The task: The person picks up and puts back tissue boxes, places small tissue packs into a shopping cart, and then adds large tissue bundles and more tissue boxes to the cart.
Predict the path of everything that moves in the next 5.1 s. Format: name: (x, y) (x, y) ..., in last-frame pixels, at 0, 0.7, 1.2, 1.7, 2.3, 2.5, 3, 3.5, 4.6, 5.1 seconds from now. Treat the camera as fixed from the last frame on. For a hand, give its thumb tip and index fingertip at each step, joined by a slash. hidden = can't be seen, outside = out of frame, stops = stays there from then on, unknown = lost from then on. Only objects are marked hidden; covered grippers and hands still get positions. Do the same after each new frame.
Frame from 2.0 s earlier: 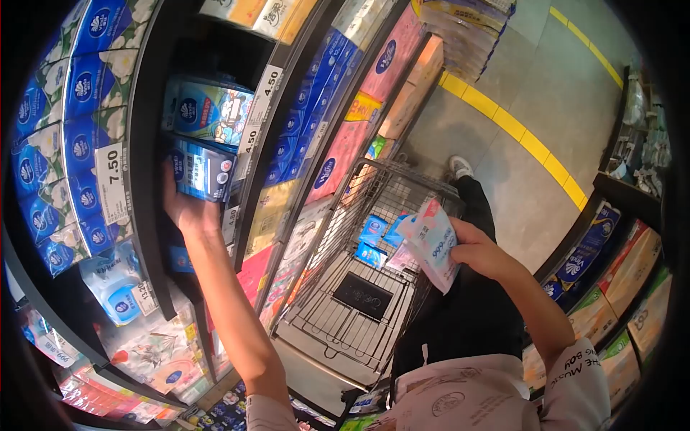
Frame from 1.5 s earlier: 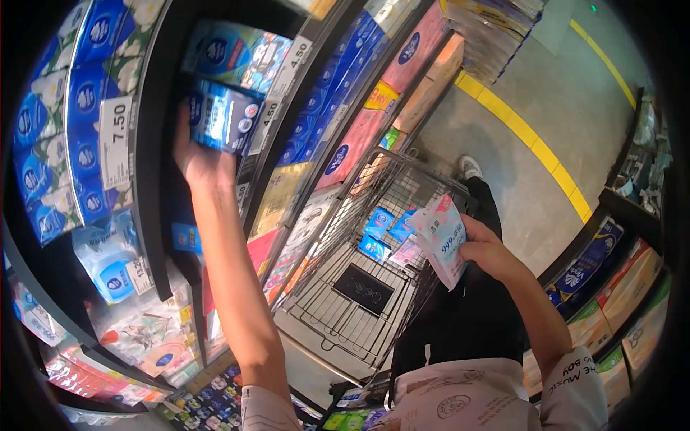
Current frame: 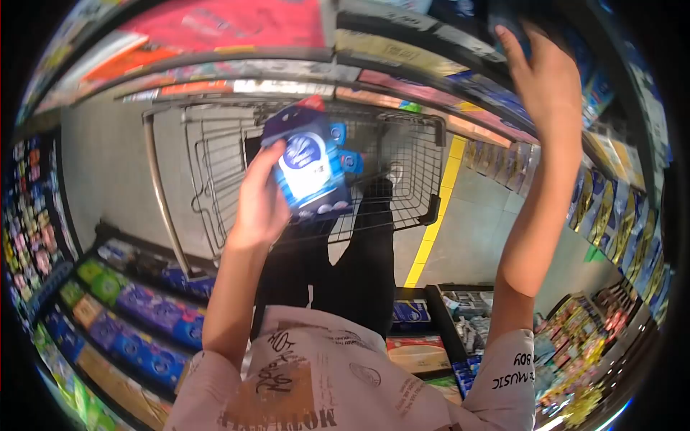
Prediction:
dark blue wet wipes pack: (305, 162) (475, 115) outside hidden hidden hidden hidden hidden outside outside
blue Vinda wipes pack: (336, 134) (336, 134) (336, 134) (336, 134) (336, 134) (330, 132) (339, 135) (299, 143) (554, 65) (542, 47)
blue Vinda wipes pack: (349, 162) (349, 162) (349, 162) (349, 162) (335, 159) (347, 161) (365, 168) (328, 165) (575, 95) (562, 67)
left hand: (277, 144)/(301, 133) (312, 174)/(330, 163) (298, 221)/(302, 214) (277, 226)/(280, 221) (297, 179)/(301, 173) (312, 144)/(316, 135) (329, 143)/(329, 137) (305, 155)/(319, 152) (595, 94)/(581, 75) (553, 48)/(554, 19)
right hand: (506, 33)/(525, 36) (475, 151)/(495, 108) (485, 14)/(490, 6) outside (336, 166)/(339, 152) (346, 166)/(348, 146) (360, 177)/(361, 154) (351, 166)/(360, 127) (610, 117)/(610, 99) (608, 95)/(617, 85)

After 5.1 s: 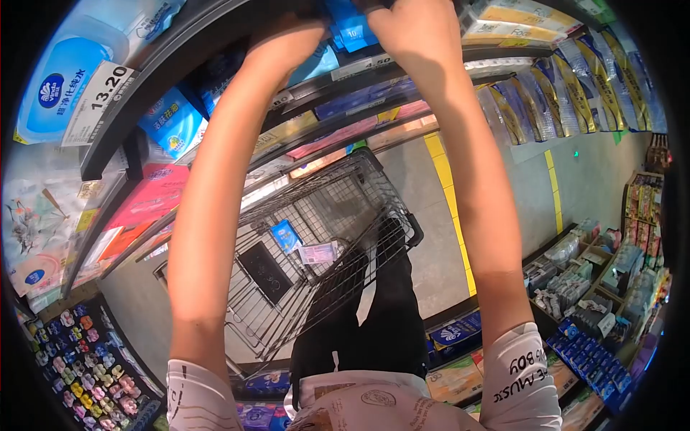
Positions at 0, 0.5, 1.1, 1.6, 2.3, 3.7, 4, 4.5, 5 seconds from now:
pink and teal wet wipes pack: (317, 253) (317, 253) (312, 254) (308, 255) (283, 269) (292, 58) (301, 51) stops
bright blue facial wipes pack: (286, 236) (286, 236) (286, 236) (286, 236) (286, 236) (286, 236) (286, 236) (287, 229) (285, 261)
left hand: (324, 25)/outside (328, 26)/outside (281, 197)/(288, 165) (270, 323)/(265, 315) (256, 287)/(272, 278) (304, 271)/(299, 262) (308, 253)/(292, 248) (300, 235)/(277, 232) (282, 273)/(282, 248)
right hand: outside (367, 19)/outside (343, 102)/(339, 86) (322, 257)/(317, 242) (303, 279)/(293, 279) (292, 65)/(310, 47) (339, 203)/(334, 174) (359, 291)/(357, 275) (304, 267)/(302, 238)

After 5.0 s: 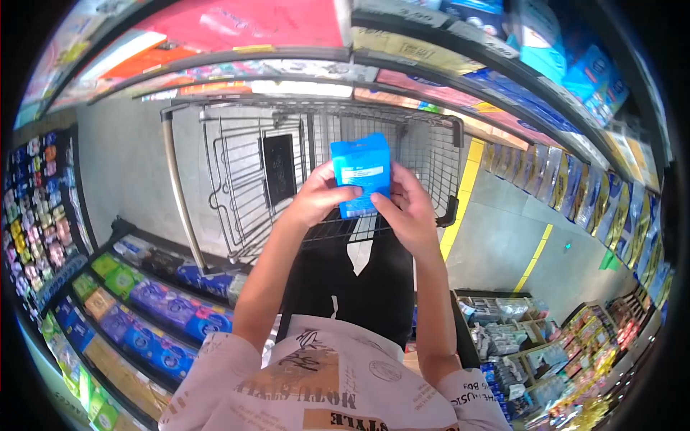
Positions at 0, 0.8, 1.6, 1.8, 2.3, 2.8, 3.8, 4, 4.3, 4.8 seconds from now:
bright blue facial wipes pack: (361, 176) (534, 85) (601, 108) (601, 108) outside outside hidden hidden hidden hidden
left hand: (353, 188)/(362, 161) (423, 165)/(436, 134) (399, 167)/(414, 149) (408, 171)/(423, 155) (381, 104)/(386, 39) (388, 47)/outside (212, 236)/(178, 213) (222, 235)/(183, 224) (230, 241)/(186, 228) (230, 272)/(210, 256)
right hand: (383, 195)/(395, 165) (543, 108)/(546, 83) (609, 121)/(608, 116) (607, 119)/(604, 110) outside outside (348, 255)/(351, 230) (349, 261)/(346, 238) (344, 269)/(345, 245) (344, 348)/(349, 334)

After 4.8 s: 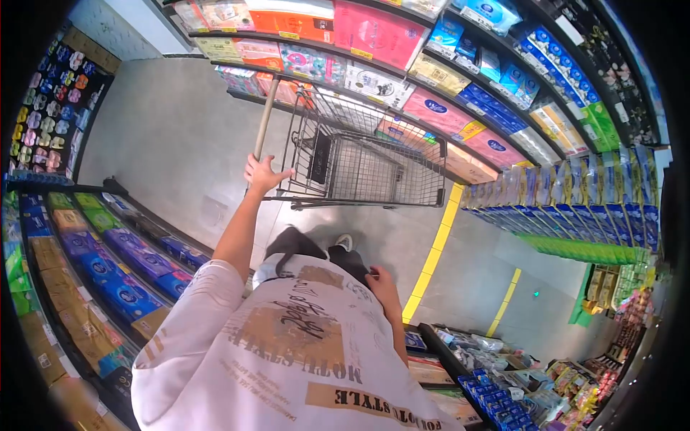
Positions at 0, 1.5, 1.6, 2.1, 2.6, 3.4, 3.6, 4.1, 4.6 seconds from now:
wire shopping cart: (358, 153) (339, 144) (329, 143) (260, 138) (205, 128) (188, 113) (191, 109) (198, 102) (194, 96)
left hand: (289, 169)/(270, 159) (138, 193)/(141, 193) (131, 183)/(133, 183) (139, 111)/(142, 111) (149, 76)/(158, 64) (138, 98)/(143, 85) (128, 104)/(135, 102) (134, 94)/(137, 98) (130, 89)/(138, 81)
right hand: (366, 275)/(371, 263) (240, 130)/(253, 135) (233, 128)/(244, 132) (181, 124)/(187, 125) (134, 122)/(142, 122) (111, 126)/(124, 115) (110, 123)/(118, 114) (118, 176)/(122, 175) (104, 152)/(109, 153)

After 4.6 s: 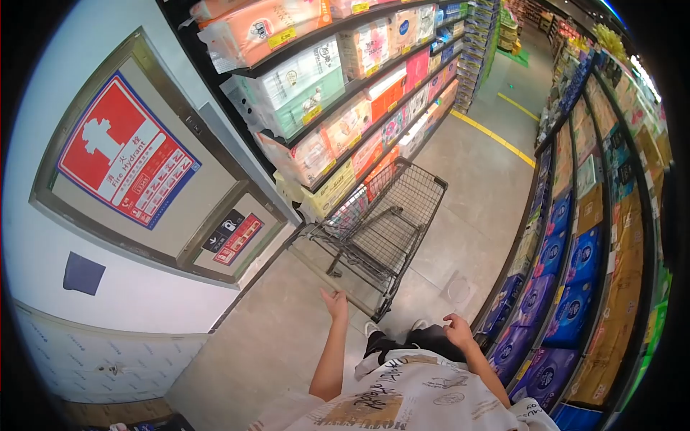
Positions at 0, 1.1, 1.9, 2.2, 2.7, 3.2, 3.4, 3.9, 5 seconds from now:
wire shopping cart: (375, 232) (390, 228) (397, 222) (388, 223) (399, 221) (403, 220) (403, 228) (389, 222) (407, 310)
left hand: (343, 291)/(324, 287) (360, 300)/(336, 296) (360, 288)/(339, 272) (359, 290)/(351, 266) (360, 302)/(358, 276) (366, 299)/(364, 278) (367, 299)/(364, 277) (358, 301)/(348, 275) (332, 346)/(336, 329)
right hand: (446, 328)/(446, 322) (491, 308)/(489, 310) (395, 306)/(413, 300) (396, 306)/(405, 298) (623, 291)/(639, 266) (635, 224)/(652, 207) (541, 200)/(546, 173) (412, 316)/(408, 305) (402, 392)/(419, 379)

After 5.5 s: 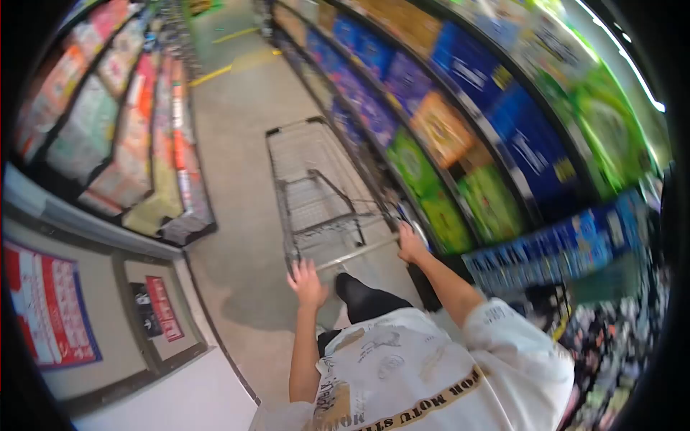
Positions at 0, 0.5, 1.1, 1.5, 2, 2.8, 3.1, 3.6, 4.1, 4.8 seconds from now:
wire shopping cart: (323, 194) (368, 243) (405, 255) (410, 256) (399, 250) (401, 243) (407, 240) (404, 239) (404, 220) (404, 220)
left hand: (322, 286)/(310, 262) (363, 332)/(364, 323) (405, 345)/(406, 338) (408, 338)/(405, 334) (282, 281)/(287, 280) (266, 259)/(270, 261) (293, 209)/(295, 215) (376, 206)/(374, 208) (494, 109)/(502, 94) (509, 111)/(527, 93)
right hand: (401, 250)/(399, 224) (396, 322)/(406, 304) (428, 331)/(439, 309) (436, 326)/(459, 304) (401, 328)/(436, 331) (417, 325)/(447, 327) (419, 325)/(446, 326) (407, 322)/(433, 327) (502, 222)/(525, 225) (574, 180)/(571, 188)

